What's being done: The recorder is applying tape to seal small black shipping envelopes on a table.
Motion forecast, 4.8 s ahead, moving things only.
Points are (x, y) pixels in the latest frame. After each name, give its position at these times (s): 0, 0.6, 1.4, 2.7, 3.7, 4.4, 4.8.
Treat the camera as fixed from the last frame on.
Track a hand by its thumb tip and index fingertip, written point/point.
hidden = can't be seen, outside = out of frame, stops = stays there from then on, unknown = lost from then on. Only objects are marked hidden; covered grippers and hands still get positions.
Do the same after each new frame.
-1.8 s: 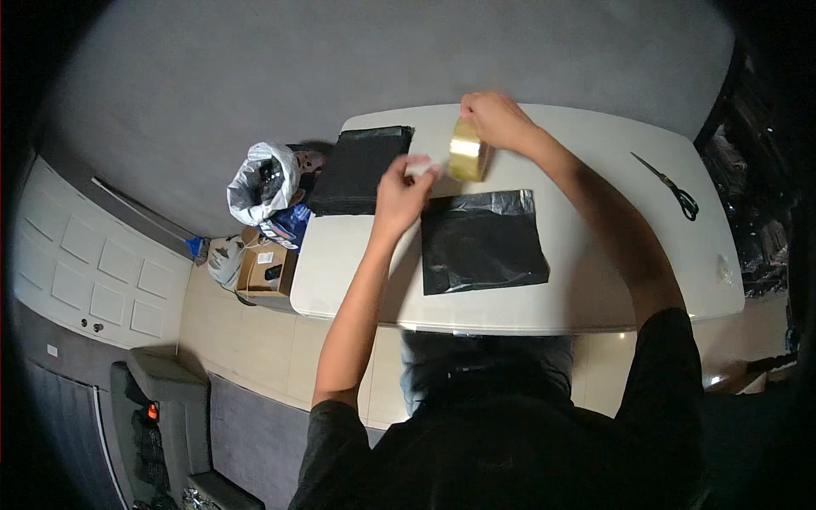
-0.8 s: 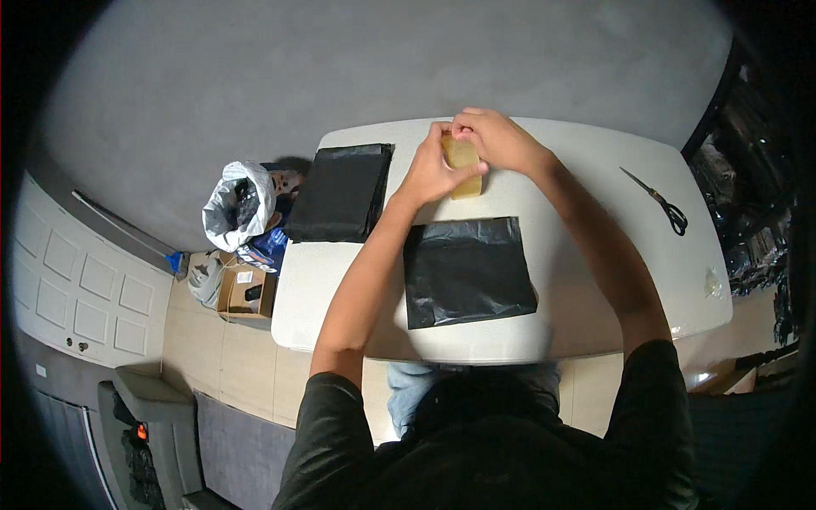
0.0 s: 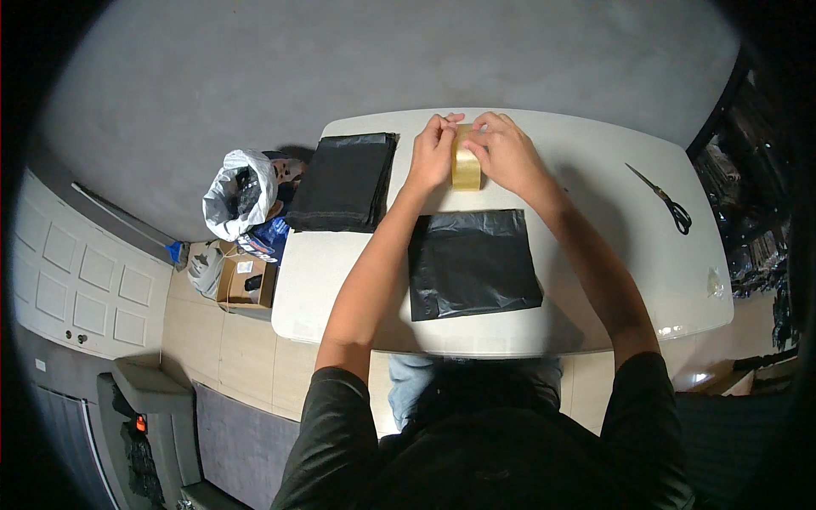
roll of yellowish packing tape: (467, 159) (463, 153) (679, 240) stops
left hand: (451, 123)/(454, 132) (455, 124)/(449, 130) (429, 223)/(429, 194) (433, 248)/(434, 234) (424, 255)/(432, 245) (429, 268)/(435, 254) (429, 269)/(433, 252)
right hand: (469, 145)/(468, 135) (467, 141)/(474, 135) (679, 262)/(680, 241) (483, 232)/(490, 221) (519, 250)/(506, 241) (481, 267)/(476, 257) (475, 260)/(477, 250)

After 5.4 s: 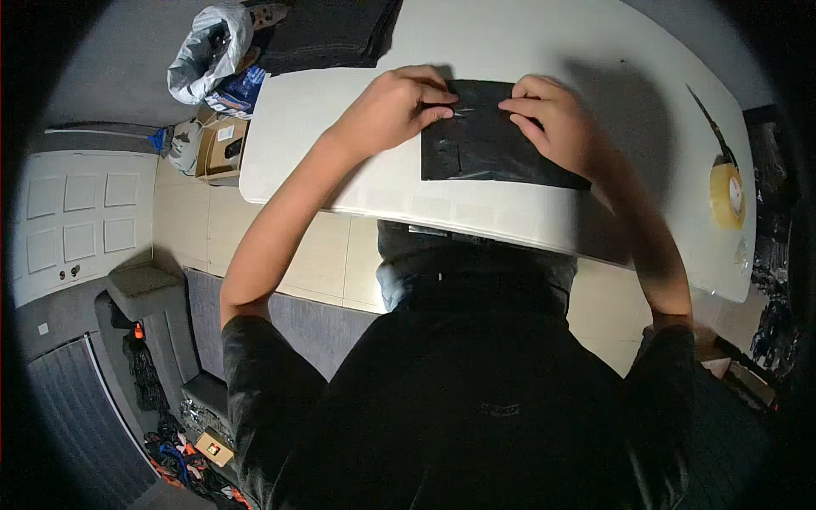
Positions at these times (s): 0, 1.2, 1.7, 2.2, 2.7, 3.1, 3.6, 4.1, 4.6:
short strip of clear tape: hidden hidden (484, 217) (469, 106) (478, 100) (465, 104) (455, 100) (465, 113) (460, 103)
left hand: (447, 117)/(454, 101) (450, 118)/(453, 103) (444, 118)/(451, 101) (443, 108)/(448, 81) (427, 93)/(444, 75) (430, 86)/(446, 76) (443, 85)/(434, 90) (448, 100)/(438, 94) (439, 99)/(436, 94)
right hand: (511, 119)/(509, 110) (488, 245)/(477, 253) (483, 238)/(487, 232) (491, 36)/(500, 92) (487, 37)/(494, 83) (472, 47)/(475, 93) (467, 66)/(472, 94) (460, 95)/(490, 111) (458, 99)/(495, 112)

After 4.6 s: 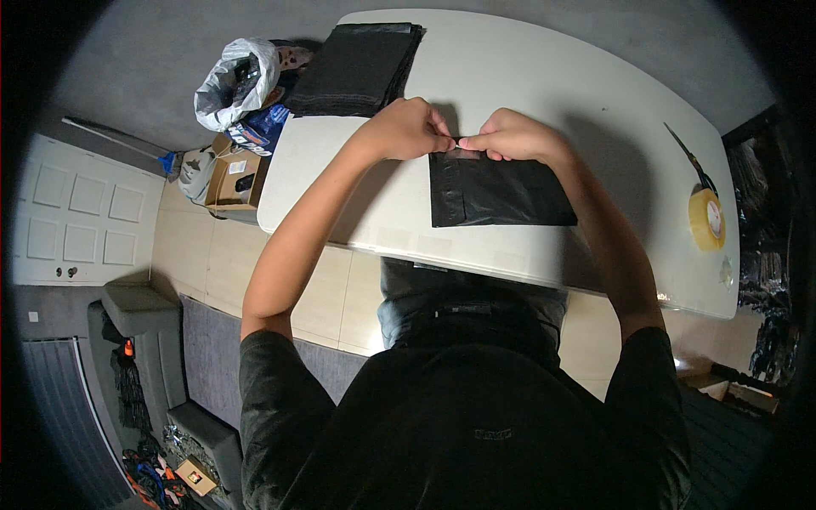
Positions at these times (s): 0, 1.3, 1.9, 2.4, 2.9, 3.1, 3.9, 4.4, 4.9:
left hand: (446, 147)/(443, 141) (450, 159)/(433, 151) (458, 159)/(454, 143) (461, 177)/(454, 115) (450, 181)/(448, 165) (450, 181)/(448, 167) (451, 179)/(459, 160) (435, 177)/(463, 150) unknown
right hand: (462, 147)/(494, 159) (465, 157)/(493, 153) (482, 140)/(503, 141) (488, 149)/(483, 119) (491, 159)/(491, 153) (492, 164)/(490, 156) (477, 188)/(469, 153) (468, 231)/(470, 180) (489, 222)/(485, 167)

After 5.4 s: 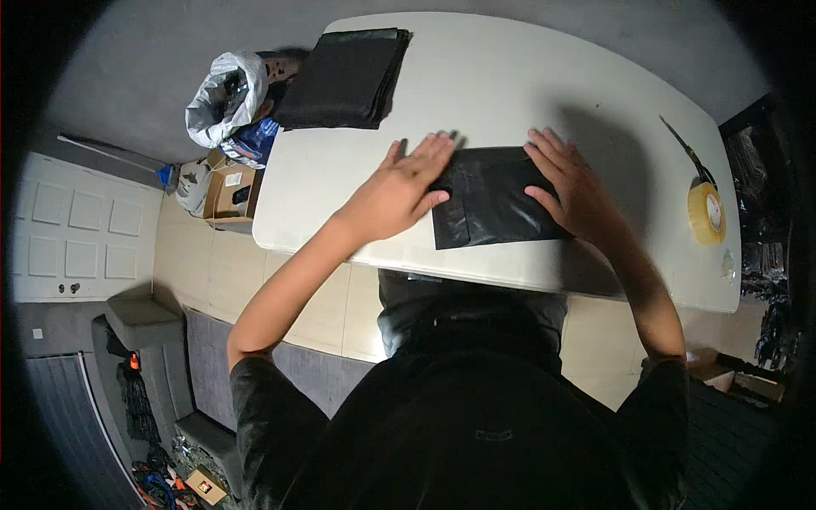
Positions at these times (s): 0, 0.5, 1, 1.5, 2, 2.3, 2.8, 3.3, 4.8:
black plastic shipping envelope: (498, 196) (503, 199) (501, 199) (508, 200) (518, 178) (519, 175) (524, 176) (515, 174) (501, 163)
left hand: (445, 194)/(443, 141) (443, 198)/(457, 170) (490, 194)/(493, 166) (493, 192)/(490, 174) (487, 168)/(493, 160) (486, 165)/(490, 151) (486, 161)/(493, 147) (473, 135)/(485, 125) (455, 171)/(442, 166)
right hand: (529, 191)/(527, 149) (549, 191)/(547, 175) (554, 332)/(548, 325) (567, 288)/(571, 283) (536, 187)/(542, 167) (548, 161)/(554, 149) (545, 239)/(551, 231) (491, 188)/(513, 170) (502, 196)/(511, 184)

